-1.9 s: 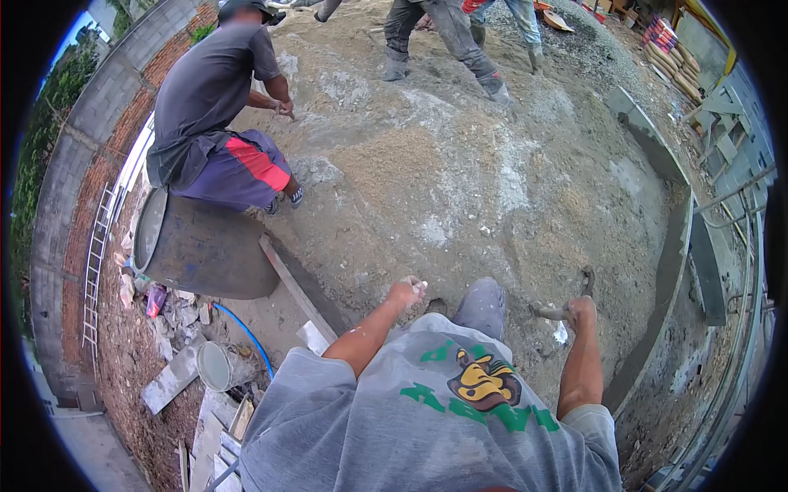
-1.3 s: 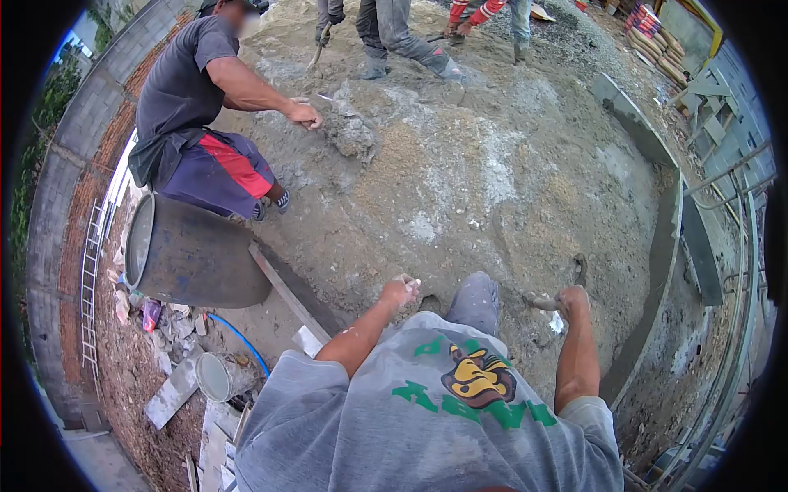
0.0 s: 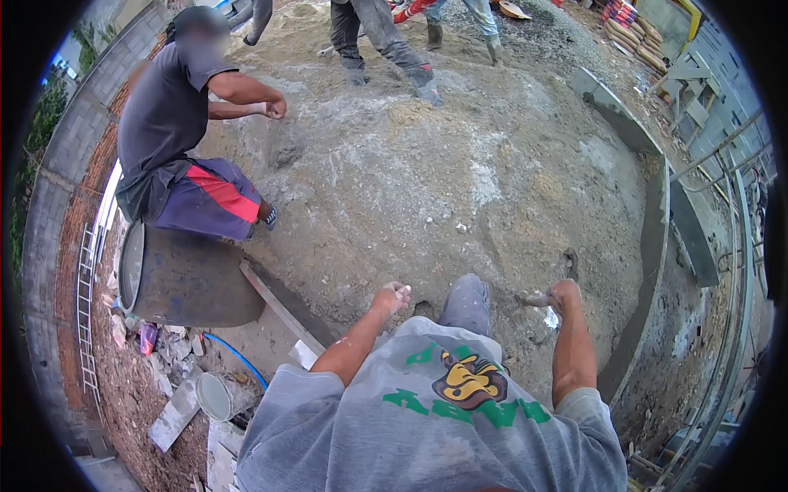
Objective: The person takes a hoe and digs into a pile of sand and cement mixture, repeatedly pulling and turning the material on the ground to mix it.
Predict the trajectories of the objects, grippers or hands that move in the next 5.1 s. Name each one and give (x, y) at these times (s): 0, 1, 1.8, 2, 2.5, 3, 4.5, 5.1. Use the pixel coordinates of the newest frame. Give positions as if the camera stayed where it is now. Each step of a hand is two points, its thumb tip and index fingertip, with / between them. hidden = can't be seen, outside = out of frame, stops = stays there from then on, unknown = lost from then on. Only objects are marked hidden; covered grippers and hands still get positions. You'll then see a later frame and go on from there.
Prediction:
wooden-handled hoe: (539, 300) (562, 305) (590, 288) (576, 283) (625, 243) (663, 206) hidden (625, 110)
left hand: (409, 287)/(407, 292) (431, 265)/(427, 269) (506, 169)/(497, 176) (524, 169)/(516, 175) (549, 151)/(543, 155) (600, 108)/(596, 111) (587, 135)/(587, 141) (593, 140)/(592, 145)
right hand: (550, 298)/(554, 298) (586, 315)/(591, 318) (597, 311)/(598, 316) (586, 328)/(585, 337) (632, 262)/(634, 272) (677, 220)/(678, 227) (665, 159)/(666, 165) (635, 113)/(637, 115)

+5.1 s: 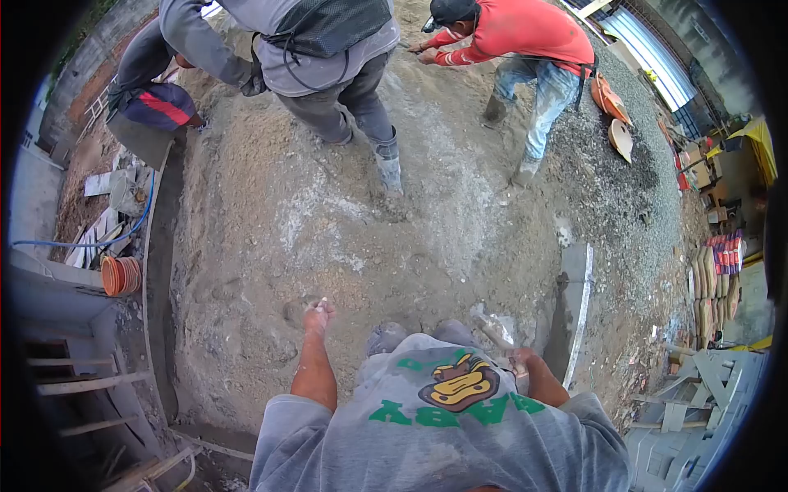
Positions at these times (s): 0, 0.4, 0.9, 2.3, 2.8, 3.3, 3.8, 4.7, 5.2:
wooden-handled hoe: (500, 338) (483, 291) (496, 295) (514, 311) (521, 299) (515, 300) (515, 298) (492, 307) (500, 228)
left hand: (325, 298)/(326, 302) (324, 392)/(334, 394) (416, 402)/(418, 403) (452, 432)/(451, 432) (516, 348)/(513, 353) (517, 333)/(510, 337) (513, 333)/(506, 340) (540, 335)/(534, 338) (546, 291)/(540, 293)
right hand: (506, 356)/(508, 361) (496, 308)/(503, 312) (509, 304)/(518, 306) (528, 328)/(524, 314) (526, 309)/(522, 303) (527, 313)/(529, 308) (529, 312)/(529, 305) (481, 309)/(484, 312) (493, 222)/(494, 221)

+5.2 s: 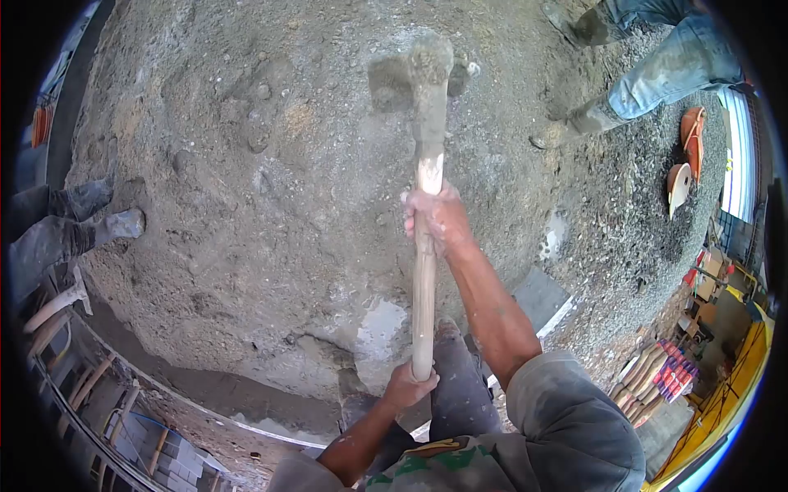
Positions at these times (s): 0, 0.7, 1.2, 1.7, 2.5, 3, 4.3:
wooden-handled hoe: (427, 209) (400, 259) (377, 346) (589, 299) (668, 319) (732, 293) (720, 207)
left hand: (439, 378)/(431, 367) (388, 379)/(382, 368) (319, 440)/(312, 430) (400, 399)/(387, 384) (564, 386)/(553, 360) (677, 228)/(648, 217) (637, 50)/(630, 30)
right hand: (406, 198)/(413, 192) (399, 218)/(399, 223) (361, 342)/(362, 343) (621, 294)/(614, 296) (682, 309)/(672, 306) (754, 289)/(744, 292) (721, 235)/(715, 233)

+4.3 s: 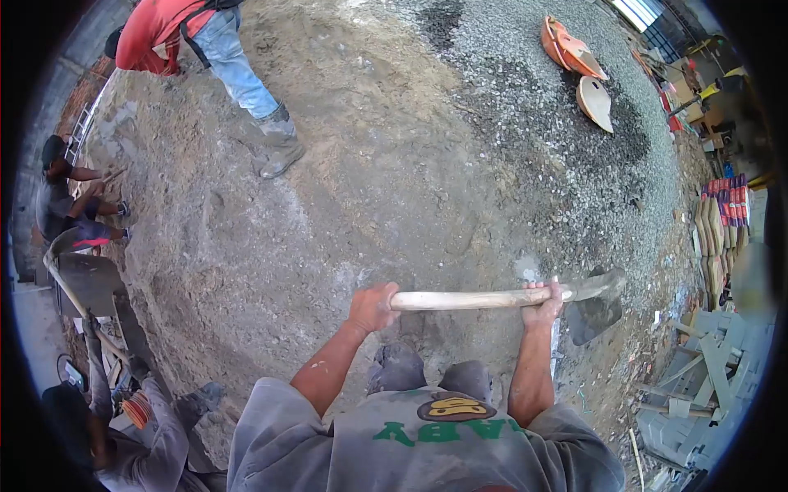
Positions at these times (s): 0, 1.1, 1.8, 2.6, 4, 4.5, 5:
wooden-handled hoe: (517, 298) (441, 117) (390, 170) (409, 263) (386, 160) (365, 223) (402, 245)
left hand: (398, 318)/(391, 302) (459, 184)/(447, 185) (411, 217)/(406, 231) (431, 360)/(419, 367) (389, 228)/(380, 230) (387, 284)/(379, 290) (425, 328)/(414, 337)
right hand: (552, 283)/(545, 288) (432, 97)/(433, 100) (383, 157)/(383, 158) (393, 236)/(395, 238) (383, 140)/(384, 144) (356, 205)/(359, 209) (386, 224)/(388, 228)

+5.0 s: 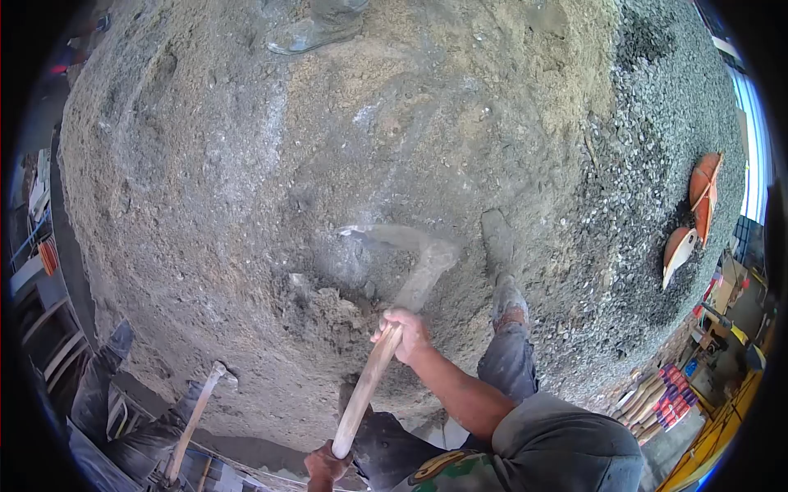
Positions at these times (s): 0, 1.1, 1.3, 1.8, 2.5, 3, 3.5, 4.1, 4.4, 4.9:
wooden-handled hoe: (392, 335) (351, 389) (389, 378) (408, 312) (318, 409) (343, 329) (322, 427) (424, 342) (382, 415) (362, 413)
left hand: (355, 454)/(336, 446) (324, 491)/(311, 481) (344, 479)/(330, 468) (365, 421)/(350, 411) (282, 482)/(272, 480) (306, 426)/(298, 418) outside (405, 446)/(394, 439) outside (290, 459)/(281, 453)
right hand: (389, 310)/(388, 314) (345, 375)/(349, 377) (388, 356)/(389, 358) (424, 255)/(429, 257) (305, 400)/(309, 397) (367, 267)/(371, 267) (307, 419)/(308, 418) (434, 289)/(436, 289) (395, 376)/(398, 374) (380, 396)/(382, 392)

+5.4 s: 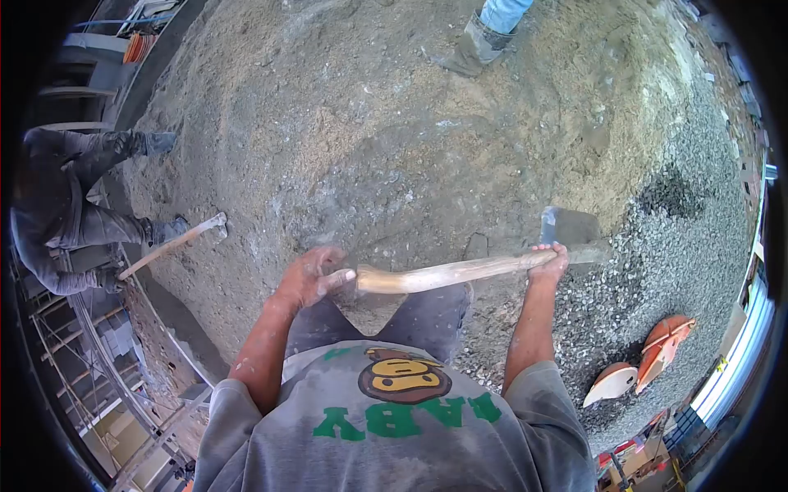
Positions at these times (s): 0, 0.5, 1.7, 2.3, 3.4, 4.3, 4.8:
wooden-handled hoe: (499, 266) (659, 295) (443, 193) (531, 153) (581, 139) (584, 129) (581, 143)
left hand: (349, 279)/(338, 260) (410, 269)/(389, 253) (355, 311)/(343, 290) (473, 262)/(448, 243) (559, 199)/(527, 183) (543, 205)/(508, 189) (562, 200)/(524, 183)
right hand: (557, 243)/(554, 246) (688, 278)/(685, 282) (499, 105)/(499, 109) (571, 75)/(565, 84) (612, 92)/(603, 98) (604, 87)/(599, 94) (608, 98)/(601, 104)

